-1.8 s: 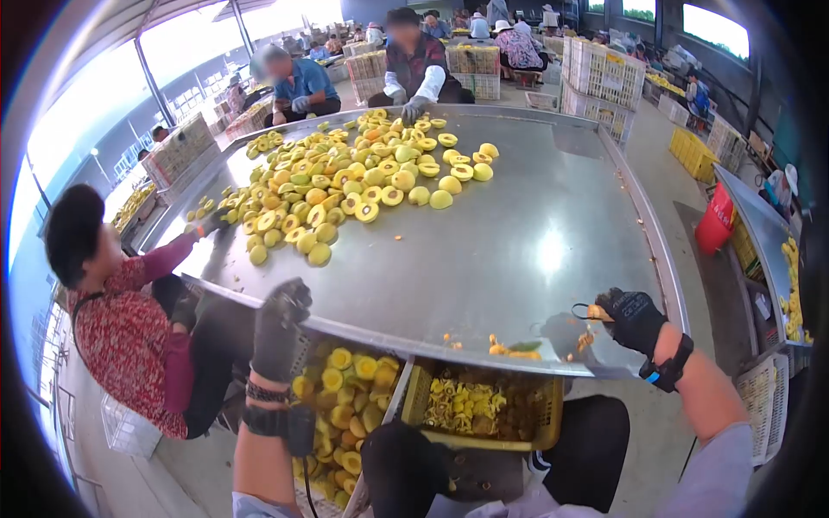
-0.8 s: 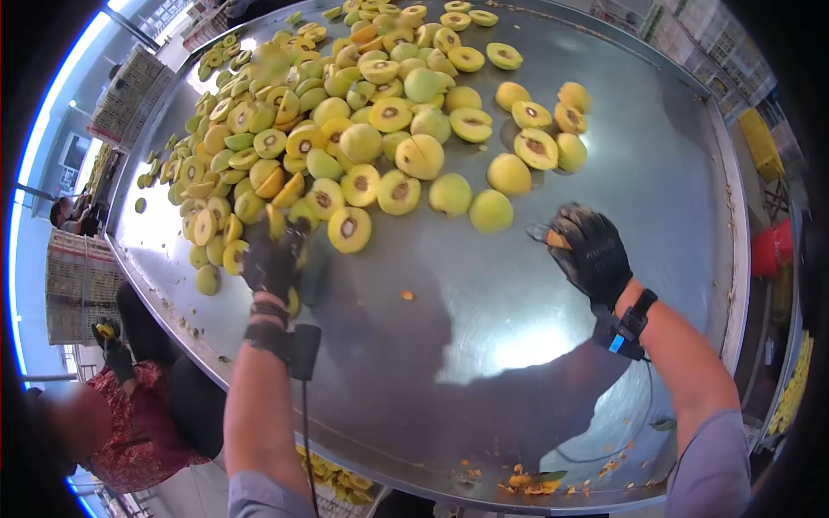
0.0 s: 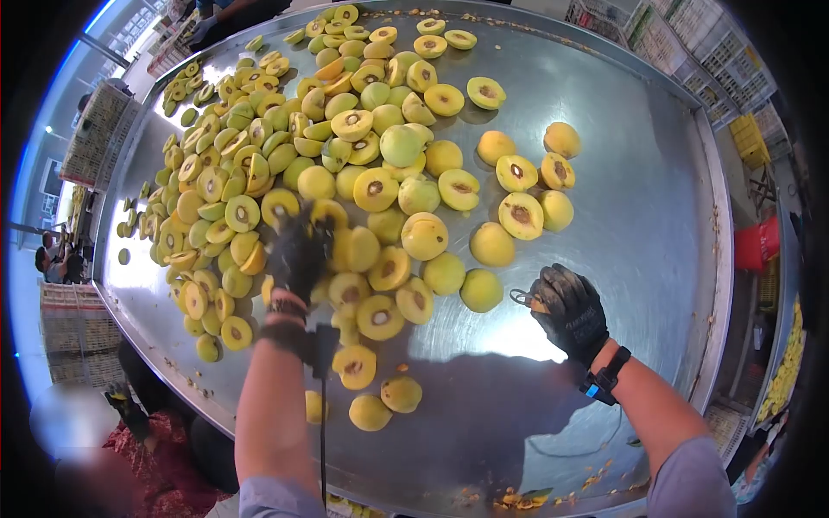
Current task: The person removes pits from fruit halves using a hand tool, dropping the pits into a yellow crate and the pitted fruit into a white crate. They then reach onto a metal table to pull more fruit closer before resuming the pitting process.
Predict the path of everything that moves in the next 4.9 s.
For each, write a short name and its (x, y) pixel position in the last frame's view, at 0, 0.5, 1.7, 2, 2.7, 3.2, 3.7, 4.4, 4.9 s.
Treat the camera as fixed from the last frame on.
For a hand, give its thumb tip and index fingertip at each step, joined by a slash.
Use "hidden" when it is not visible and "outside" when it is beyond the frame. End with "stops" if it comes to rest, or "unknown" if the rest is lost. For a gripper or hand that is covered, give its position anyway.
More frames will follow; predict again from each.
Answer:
wooden-handled pitting tool: (530, 300) (534, 298) (538, 300) (543, 299) (420, 385) (338, 316) (479, 290) (527, 420) outside
batch of yellow peach halves: (389, 265) (457, 258) (425, 334) (426, 356) (439, 440) (448, 432) (493, 435) (491, 439) (492, 432)
left hand: (331, 227)/(313, 209) (459, 161)/(432, 128) (380, 229)/(368, 198) (353, 316)/(356, 295) (394, 410)/(384, 381) (313, 408)/(287, 390) (433, 459)/(405, 428) outside outside
right hand: (539, 311)/(542, 287) (543, 307)/(547, 287) (541, 305)/(552, 289) (543, 306)/(553, 294) (425, 407)/(409, 377) (350, 326)/(340, 307) (479, 311)/(483, 283) (526, 439)/(537, 410) outside

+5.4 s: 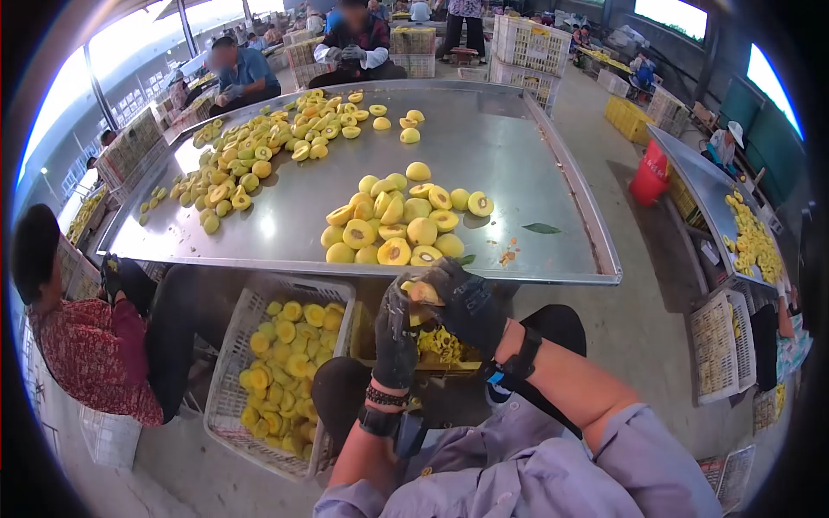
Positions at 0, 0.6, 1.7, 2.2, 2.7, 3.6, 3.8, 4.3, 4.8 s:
wooden-handled pitting tool: (422, 293) (445, 290) (445, 308) (445, 316) (448, 307) (459, 326) (466, 281) (468, 273) (440, 294)
yellow peach half: (414, 295) (400, 290) (435, 298) (434, 302) (405, 307) hidden hidden hidden hidden
yellow peach half: (394, 253) (394, 253) (394, 253) (394, 253) (394, 253) (405, 250) (413, 241) (434, 278) (426, 287)
left hand: (416, 309)/(406, 281) (381, 289)/(389, 272) (423, 302)/(419, 283) (422, 295)/(423, 291) (391, 299)/(400, 299) (416, 252)/(390, 244) (423, 244)/(403, 234) (420, 272)/(425, 260) (413, 290)/(417, 275)
right hand: (425, 303)/(426, 278) (439, 307)/(445, 287) (446, 324)/(442, 308) (443, 332)/(437, 319) (447, 319)/(444, 326) (468, 340)/(463, 321) (466, 295)/(467, 275) (458, 286)/(451, 273) (454, 309)/(449, 286)

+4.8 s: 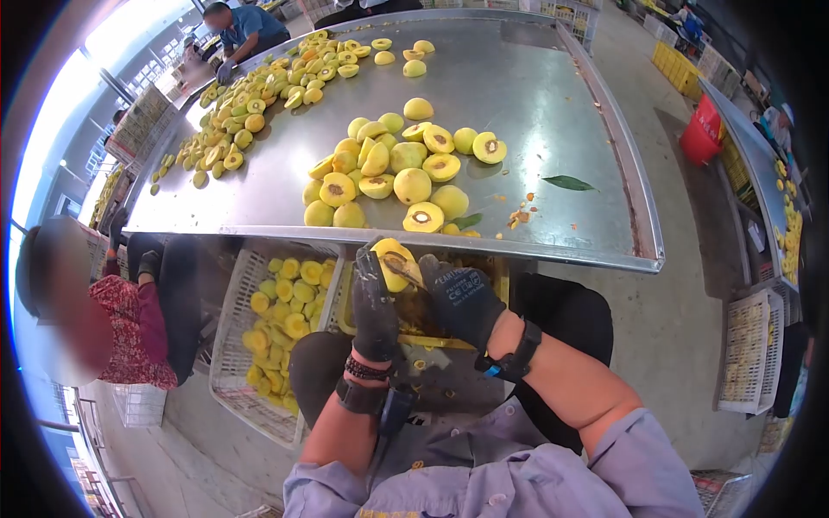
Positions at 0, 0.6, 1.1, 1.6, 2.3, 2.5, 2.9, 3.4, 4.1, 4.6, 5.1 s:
wooden-handled pitting tool: (413, 272) (425, 297) (421, 302) (417, 306) (421, 306) (440, 275) (444, 326) (415, 317) (437, 226) (411, 264) (399, 278)
yellow peach half: (394, 264) (406, 279) (406, 280) (407, 279) (407, 280) (381, 286) hidden hidden hidden hidden hidden
yellow peach half: (338, 189) (338, 189) (338, 189) (338, 189) (338, 189) (338, 189) (338, 189) (341, 184) (401, 225) (379, 263) (388, 273)
left hand: (371, 271)/(383, 248) (391, 283)/(387, 263) (393, 285)/(388, 260) (396, 286)/(390, 261) (376, 271)/(396, 271) (361, 276)/(378, 273) (274, 267)/(254, 259) (347, 190)/(322, 184) (409, 239)/(385, 219) (355, 261)/(374, 244) (373, 279)/(359, 256)
right hand: (430, 292)/(427, 262) (427, 321)/(418, 298) (419, 326)/(408, 316) (411, 331)/(401, 318) (419, 328)/(415, 326) (432, 300)/(436, 308) (451, 344)/(436, 326) (432, 335)/(428, 316) (424, 240)/(435, 215) (417, 287)/(418, 257) (421, 296)/(418, 274)

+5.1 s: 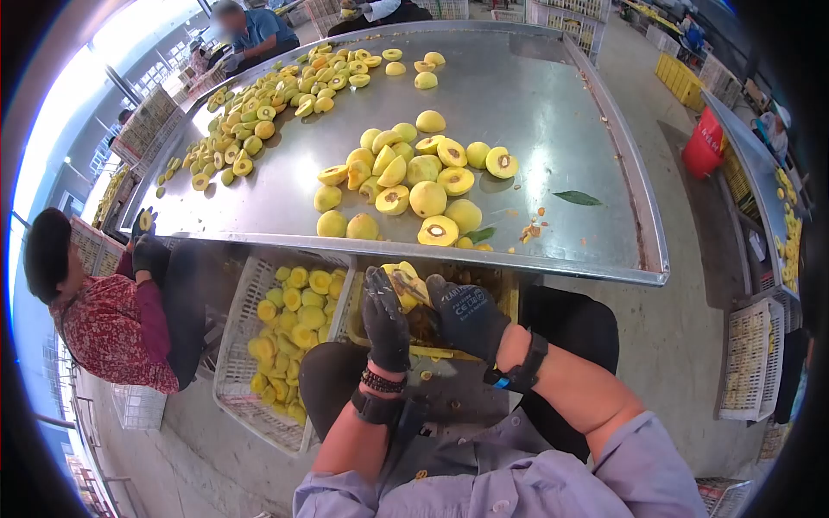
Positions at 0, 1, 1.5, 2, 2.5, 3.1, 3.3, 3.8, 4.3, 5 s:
wooden-handled pitting tool: (416, 290) (431, 301) (428, 304) (438, 305) (430, 307) (429, 311) (429, 314) (437, 302) (449, 340) (424, 286)
yellow peach half: (404, 285) (411, 283) (412, 283) (419, 289) (409, 292) (415, 286) (420, 290) (384, 293) hidden hidden
left hand: (389, 291)/(375, 267) (397, 285)/(396, 271) (405, 288)/(399, 275) (405, 289)/(402, 269) (389, 288)/(393, 273) (400, 288)/(398, 274) (404, 289)/(406, 277) (370, 280)/(380, 276) (301, 234)/(293, 217) (338, 214)/(329, 201)
right hand: (437, 308)/(434, 287) (429, 326)/(424, 298) (434, 328)/(431, 303) (440, 329)/(432, 309) (432, 332)/(422, 314) (427, 334)/(422, 317) (430, 339)/(417, 331) (434, 323)/(433, 328) (448, 352)/(445, 342) (420, 311)/(423, 279)

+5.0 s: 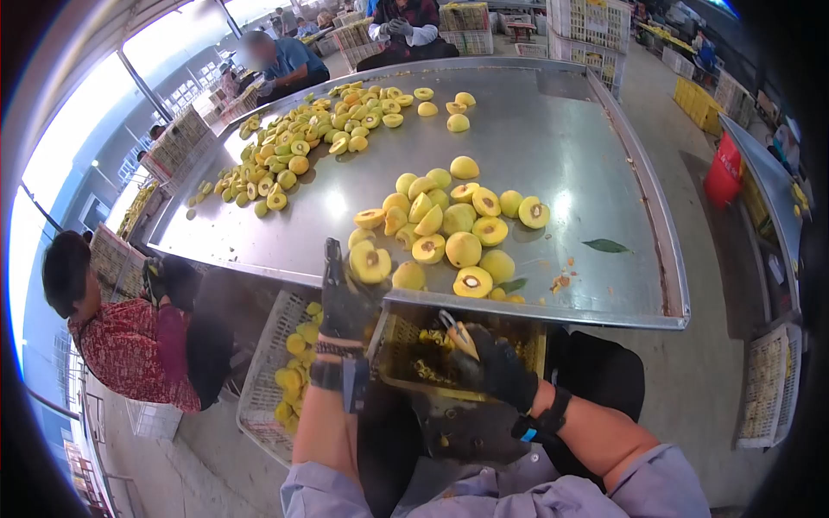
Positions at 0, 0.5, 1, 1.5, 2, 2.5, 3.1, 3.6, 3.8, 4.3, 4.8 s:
wooden-handled pitting tool: (460, 338) (464, 333) (465, 323) (469, 335) (446, 341) (433, 341) (441, 350) (445, 353) (447, 354) (450, 361) (470, 366)
yellow peach half: (369, 263) (431, 340) (445, 344) (425, 337) (426, 335) (416, 332) (426, 334) (433, 334) (437, 334) (441, 335) hidden
left hand: (377, 264)/(368, 249) (440, 345)/(427, 312) (433, 343)/(429, 323) (388, 329)/(419, 312) (402, 328)/(420, 313) (408, 329)/(408, 315) (401, 329)/(415, 317) (420, 335)/(416, 317) (422, 333)/(419, 315) (434, 334)/(419, 316) (317, 312)/(311, 302)
right hand: (455, 361)/(459, 331) (456, 353)/(464, 324) (458, 344)/(458, 318) (466, 354)/(470, 331) (452, 361)/(451, 337) (437, 363)/(440, 339) (439, 370)/(434, 347) (447, 376)/(442, 353) (449, 374)/(447, 355) (444, 380)/(442, 371) (471, 385)/(473, 370)

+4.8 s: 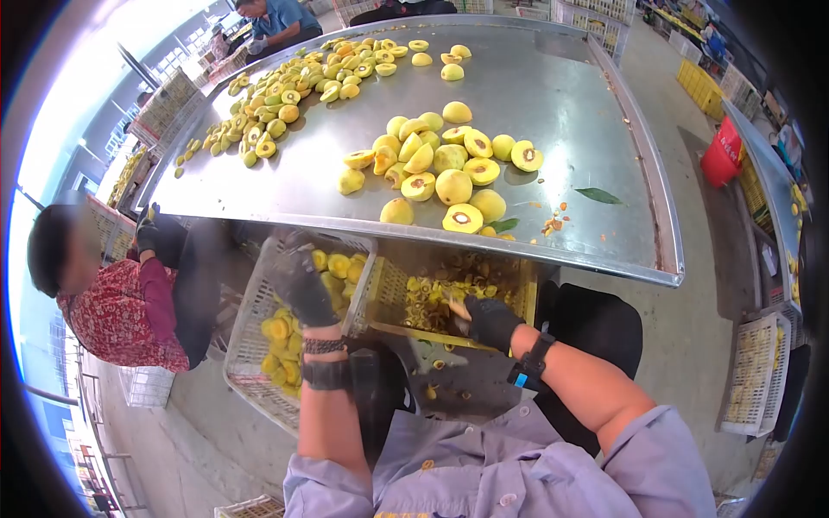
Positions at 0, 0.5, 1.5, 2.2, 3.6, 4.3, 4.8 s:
wooden-handled pitting tool: (459, 308) (440, 323) (447, 269) (450, 287) (453, 300) (456, 301) (446, 328)
yellow peach half: (398, 212) (392, 197) (430, 261) (435, 274) (441, 276) (446, 275) hidden
left hand: (302, 243)/(296, 233) (421, 210)/(400, 197) (417, 262)/(412, 240) (413, 260)/(412, 242) (429, 272)/(424, 255) (422, 256)/(447, 256) (315, 218)/(305, 205)
right hand: (460, 328)/(462, 313) (447, 340)/(446, 315) (456, 295)/(460, 259) (463, 306)/(460, 280) (450, 323)/(444, 304) (452, 320)/(450, 324) (452, 336)/(452, 332)

